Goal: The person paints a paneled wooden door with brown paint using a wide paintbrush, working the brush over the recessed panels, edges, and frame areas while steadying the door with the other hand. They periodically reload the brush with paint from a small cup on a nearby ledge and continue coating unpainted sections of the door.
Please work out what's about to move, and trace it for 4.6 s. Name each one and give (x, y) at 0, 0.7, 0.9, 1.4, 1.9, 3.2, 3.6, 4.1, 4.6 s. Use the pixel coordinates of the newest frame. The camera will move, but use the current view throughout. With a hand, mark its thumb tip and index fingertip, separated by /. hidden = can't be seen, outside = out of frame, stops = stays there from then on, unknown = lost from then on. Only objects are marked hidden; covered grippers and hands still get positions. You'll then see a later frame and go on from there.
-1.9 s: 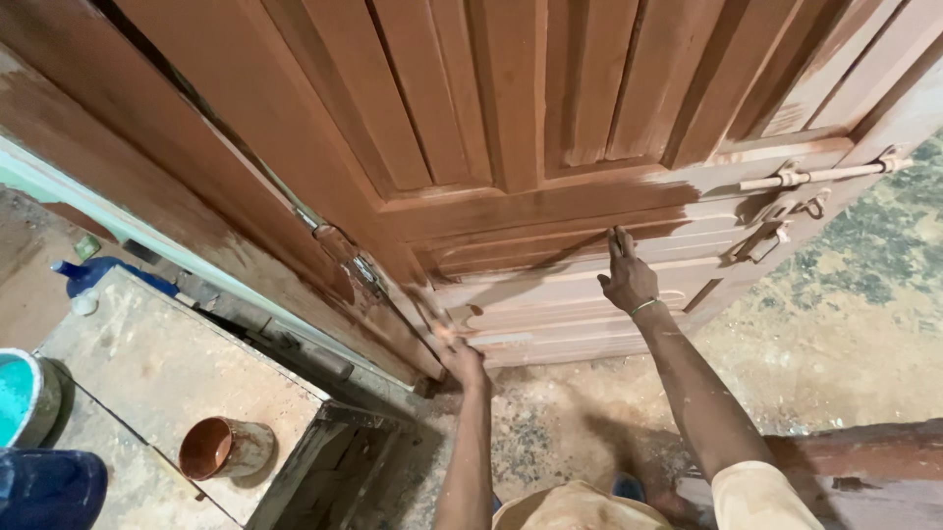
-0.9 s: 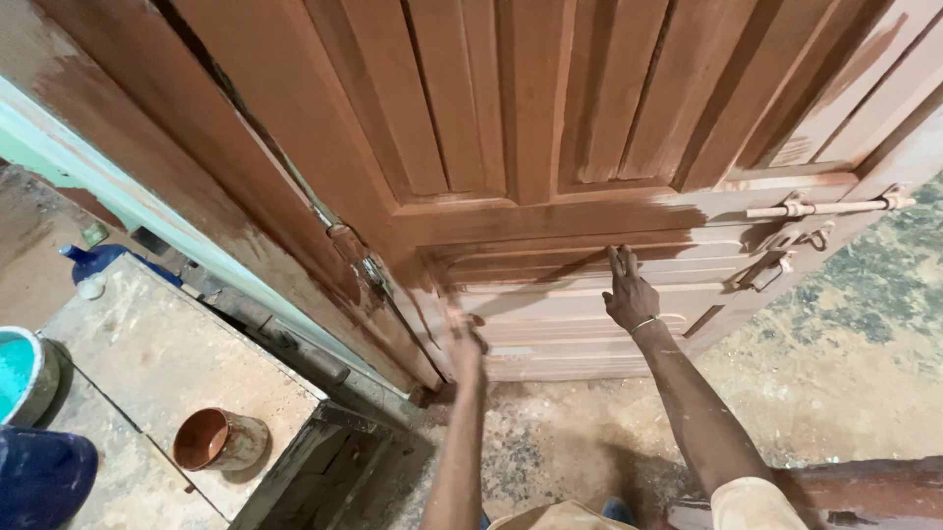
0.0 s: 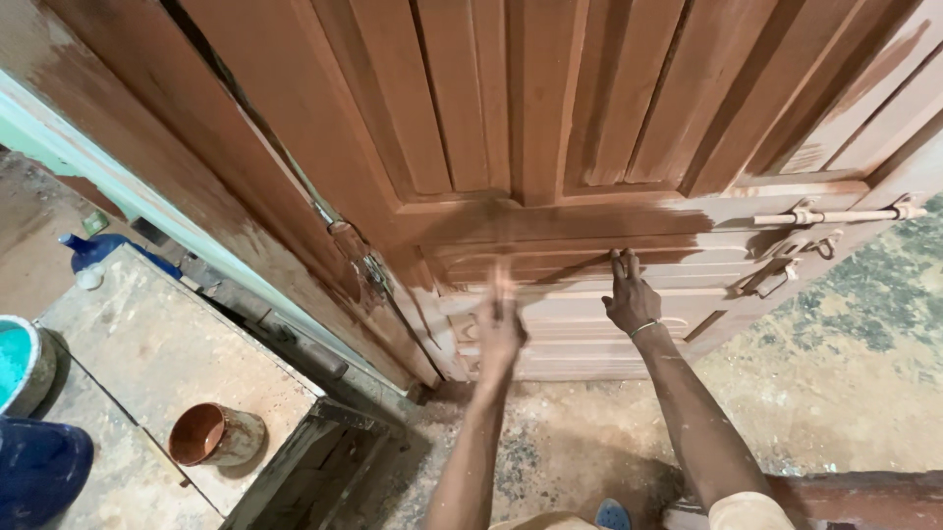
wide wooden-handled paintbrush: (502, 259) (392, 270) (517, 247) (411, 268) (578, 264) (446, 267) (524, 254) (610, 245) (594, 285)
left hand: (510, 289)/(494, 271) (412, 289)/(394, 275) (520, 279)/(513, 253) (429, 296)/(406, 267) (550, 311)/(555, 274) (465, 319)/(446, 294) (536, 318)/(515, 288) (578, 298)/(577, 274) (560, 238)/(550, 192)
right hand: (599, 297)/(612, 242) (596, 258)/(610, 211) (593, 254)/(614, 198) (603, 259)/(616, 202) (610, 263)/(616, 203) (591, 263)/(619, 222) (577, 263)/(596, 225) (610, 271)/(605, 255) (598, 293)/(594, 303)

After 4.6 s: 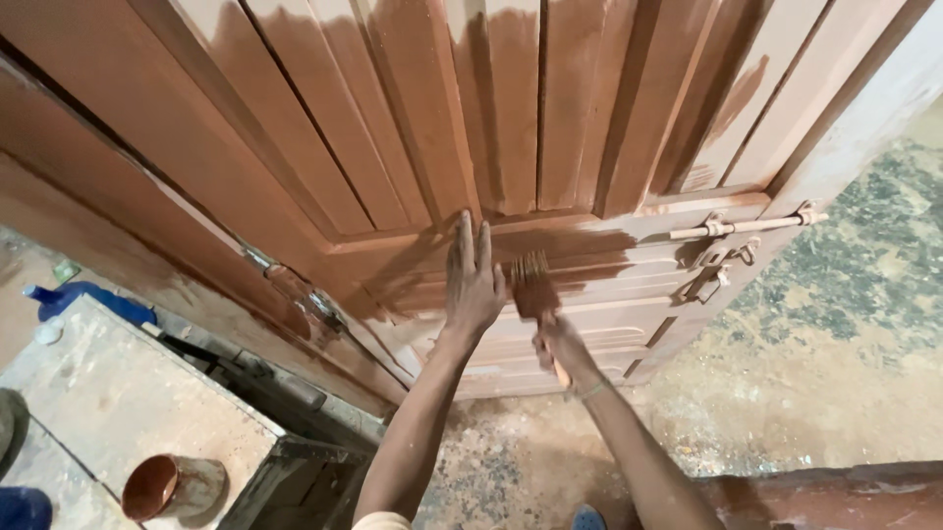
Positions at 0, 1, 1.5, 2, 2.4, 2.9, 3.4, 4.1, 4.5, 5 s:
wide wooden-handled paintbrush: (539, 305) (540, 219) (527, 275) (555, 302) (586, 210) (637, 213) (631, 262) (669, 250) (578, 288) (712, 252)
left hand: (496, 264)/(481, 221) (482, 271)/(460, 229) (495, 277)/(470, 232) (517, 269)/(495, 222) (543, 265)/(526, 216) (560, 271)/(552, 226) (547, 260)/(546, 219) (538, 259)/(542, 218) stops
right hand: (543, 312)/(541, 322) (551, 274)/(566, 227) (537, 306)/(529, 259) (561, 320)/(544, 264) (592, 275)/(604, 223) (630, 272)/(658, 228) (635, 291)/(660, 266) (667, 280)/(700, 255) (584, 322)/(595, 277) (681, 284)/(729, 268)

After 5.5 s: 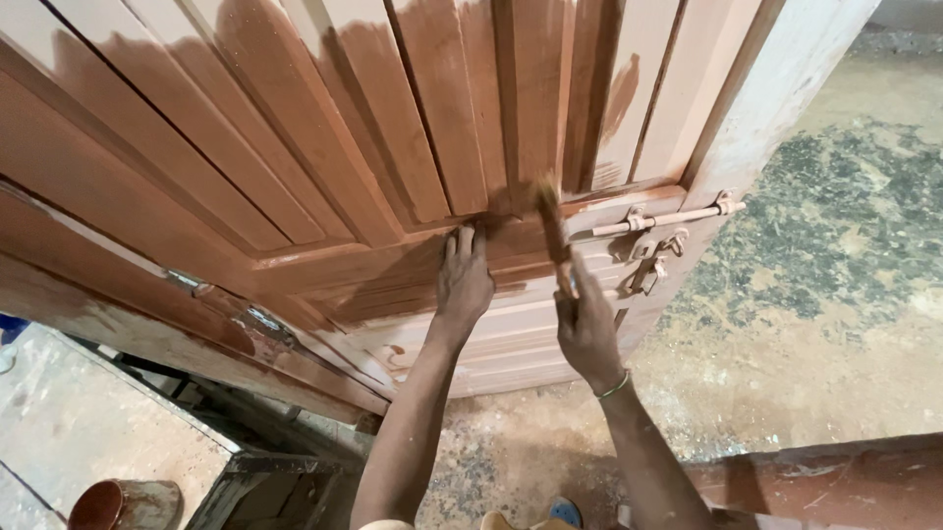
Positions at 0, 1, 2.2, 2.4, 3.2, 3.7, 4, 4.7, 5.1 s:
wide wooden-handled paintbrush: (557, 243) (535, 273) (580, 241) (581, 281) (632, 248) (527, 302) (727, 255) (728, 249) (566, 265)
right hand: (559, 292)/(575, 252) (560, 297)/(545, 273) (606, 286)/(592, 252) (606, 313)/(587, 287) (632, 295)/(648, 269) (561, 335)/(553, 307) (701, 286)/(724, 266) (708, 283)/(728, 265) (602, 309)/(595, 281)

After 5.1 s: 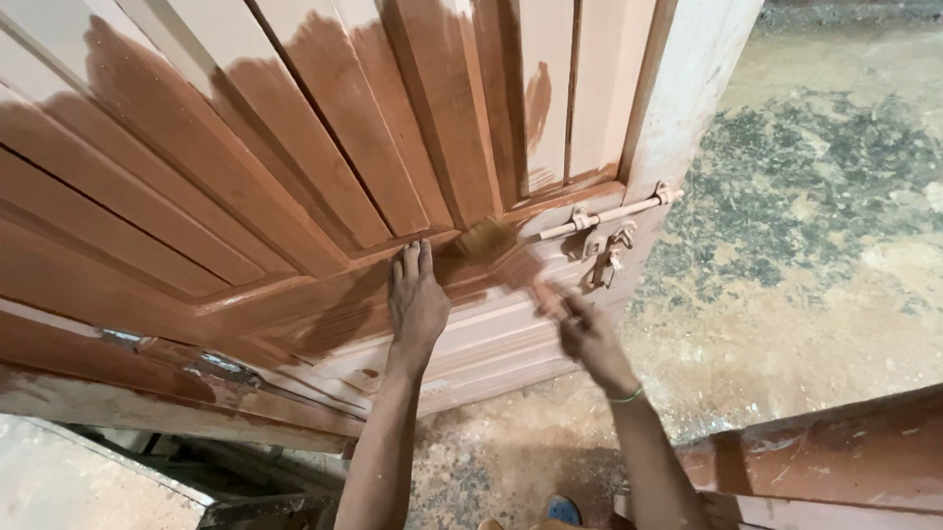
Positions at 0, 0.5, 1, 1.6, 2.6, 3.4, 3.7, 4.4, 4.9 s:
wide wooden-handled paintbrush: (522, 271) (516, 275) (640, 230) (658, 238) (534, 280) (642, 242) (559, 255) (558, 261) (616, 287)
right hand: (561, 311)/(552, 283) (550, 315)/(538, 288) (629, 273)/(639, 253) (642, 275)/(657, 254) (560, 316)/(557, 289) (647, 278)/(658, 255) (569, 300)/(575, 275) (566, 313)/(575, 279) (641, 307)/(644, 297)

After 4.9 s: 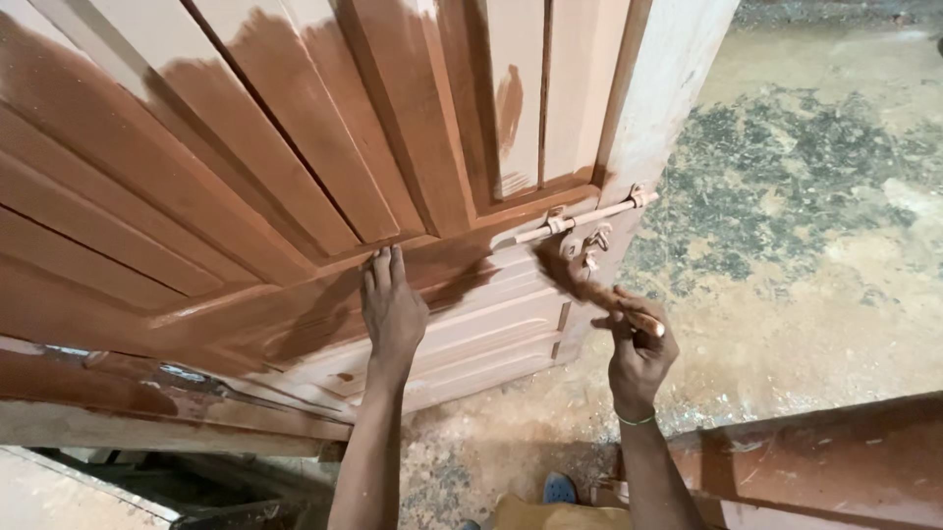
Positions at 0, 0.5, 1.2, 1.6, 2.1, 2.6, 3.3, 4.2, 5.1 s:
wide wooden-handled paintbrush: (592, 291) (578, 269) (519, 286) (665, 242) (509, 292) (500, 309) (516, 319) (517, 307) (568, 285)
right hand: (617, 312)/(620, 302) (577, 279)/(585, 260) (528, 285)/(529, 283) (655, 246)/(666, 251) (502, 291)/(505, 285) (481, 329)/(494, 307) (500, 331)/(508, 304) (505, 315)/(514, 303) (562, 291)/(571, 279)

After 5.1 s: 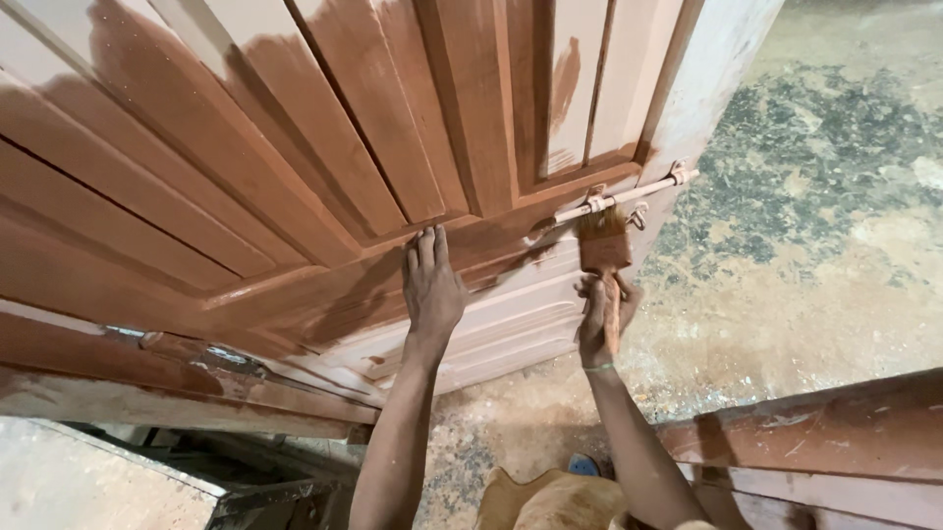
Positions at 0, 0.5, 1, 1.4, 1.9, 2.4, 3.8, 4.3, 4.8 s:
wide wooden-handled paintbrush: (607, 265) (602, 266) (506, 317) (576, 284) (589, 281) (519, 321) (465, 311) (414, 181) (424, 295)
left hand: (450, 269)/(435, 227) (449, 268)/(433, 225) (448, 270)/(434, 227) (449, 271)/(435, 227) (448, 269)/(433, 226) (450, 271)/(433, 227) (389, 310)/(361, 265) (366, 320)/(333, 277) (360, 320)/(326, 276)
right hand: (602, 270)/(609, 259) (595, 259)/(607, 249) (498, 323)/(503, 308) (559, 273)/(569, 258) (575, 269)/(585, 256) (508, 330)/(514, 316) (469, 336)/(467, 317) (412, 257)/(418, 235) (416, 299)/(405, 278)

